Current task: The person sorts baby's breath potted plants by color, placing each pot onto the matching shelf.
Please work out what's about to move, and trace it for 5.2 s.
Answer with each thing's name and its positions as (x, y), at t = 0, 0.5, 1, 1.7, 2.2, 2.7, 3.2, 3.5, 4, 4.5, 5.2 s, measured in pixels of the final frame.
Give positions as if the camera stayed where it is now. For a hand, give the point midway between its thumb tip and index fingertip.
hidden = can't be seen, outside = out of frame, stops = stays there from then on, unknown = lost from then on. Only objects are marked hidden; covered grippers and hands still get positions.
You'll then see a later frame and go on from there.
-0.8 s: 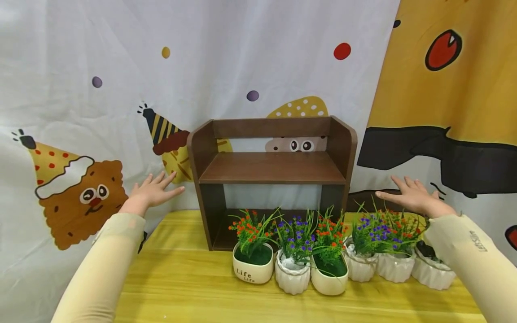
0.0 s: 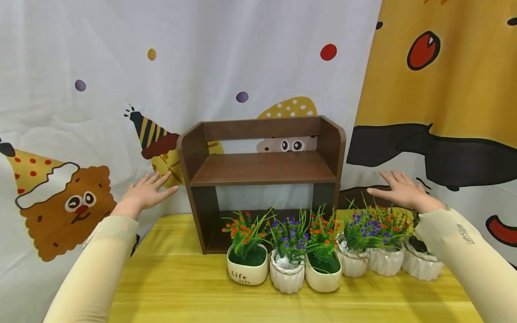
right hand: (378, 181) (380, 179) (379, 179) (378, 174) (371, 164) (329, 205) (285, 269) (274, 289) (268, 285) (261, 280) (254, 269)

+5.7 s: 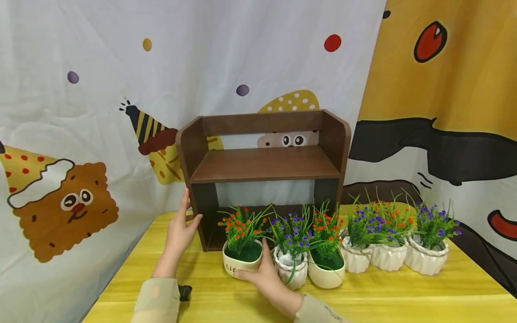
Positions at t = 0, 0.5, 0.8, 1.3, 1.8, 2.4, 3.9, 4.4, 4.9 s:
orange-flowered plant in cream 'Life' pot: (243, 250) (241, 251) (239, 252) (235, 254) (227, 258) (226, 252) (230, 217) (231, 204) (230, 187)
right hand: (252, 255) (250, 251) (243, 256) (240, 258) (231, 263) (230, 259) (236, 220) (237, 206) (237, 190)

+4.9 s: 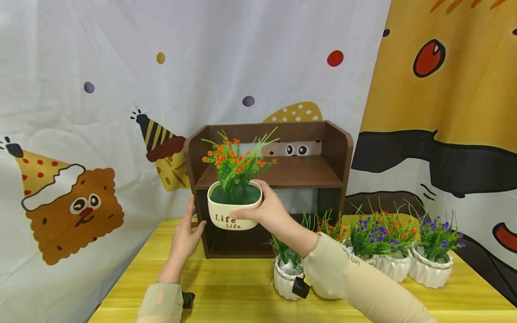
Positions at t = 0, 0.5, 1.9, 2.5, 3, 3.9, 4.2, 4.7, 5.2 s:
orange-flowered plant in cream 'Life' pot: (235, 193) (233, 174) (226, 140) (226, 148) (224, 151) stops
right hand: (242, 196) (240, 177) (230, 144) (231, 150) (229, 155) (227, 158) (235, 152) (258, 152) (280, 193)

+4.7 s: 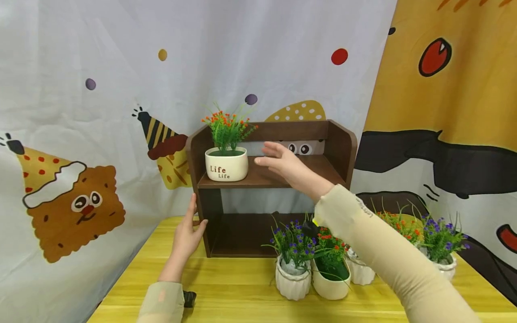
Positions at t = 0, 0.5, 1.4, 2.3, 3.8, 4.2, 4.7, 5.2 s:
purple-flowered plant in white ribbed pot: (293, 266) (293, 266) (293, 266) (293, 266) (293, 266) (287, 262) (285, 259) (284, 258)
right hand: (261, 151) (283, 193) (291, 321) (310, 302) (296, 275) (292, 268) (283, 263) (280, 265)

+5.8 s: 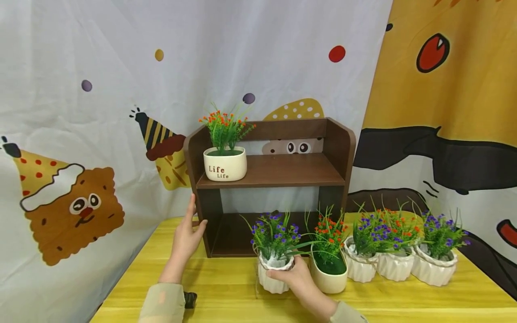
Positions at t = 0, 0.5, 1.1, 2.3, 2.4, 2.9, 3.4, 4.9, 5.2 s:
purple-flowered plant in white ribbed pot: (275, 259) (264, 252) (255, 255) (244, 253) (243, 251) (240, 243) (238, 233) (231, 225) (231, 225)
right hand: (276, 264) (263, 255) (255, 257) (244, 254) (243, 253) (239, 245) (237, 235) (229, 225) (229, 225)

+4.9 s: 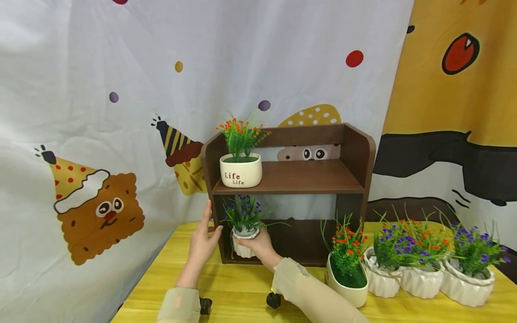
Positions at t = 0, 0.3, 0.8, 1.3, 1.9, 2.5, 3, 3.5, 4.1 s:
right hand: (244, 230) (244, 231) (244, 232) (243, 231) (255, 241) (281, 290) (337, 309) (370, 297) (355, 287)

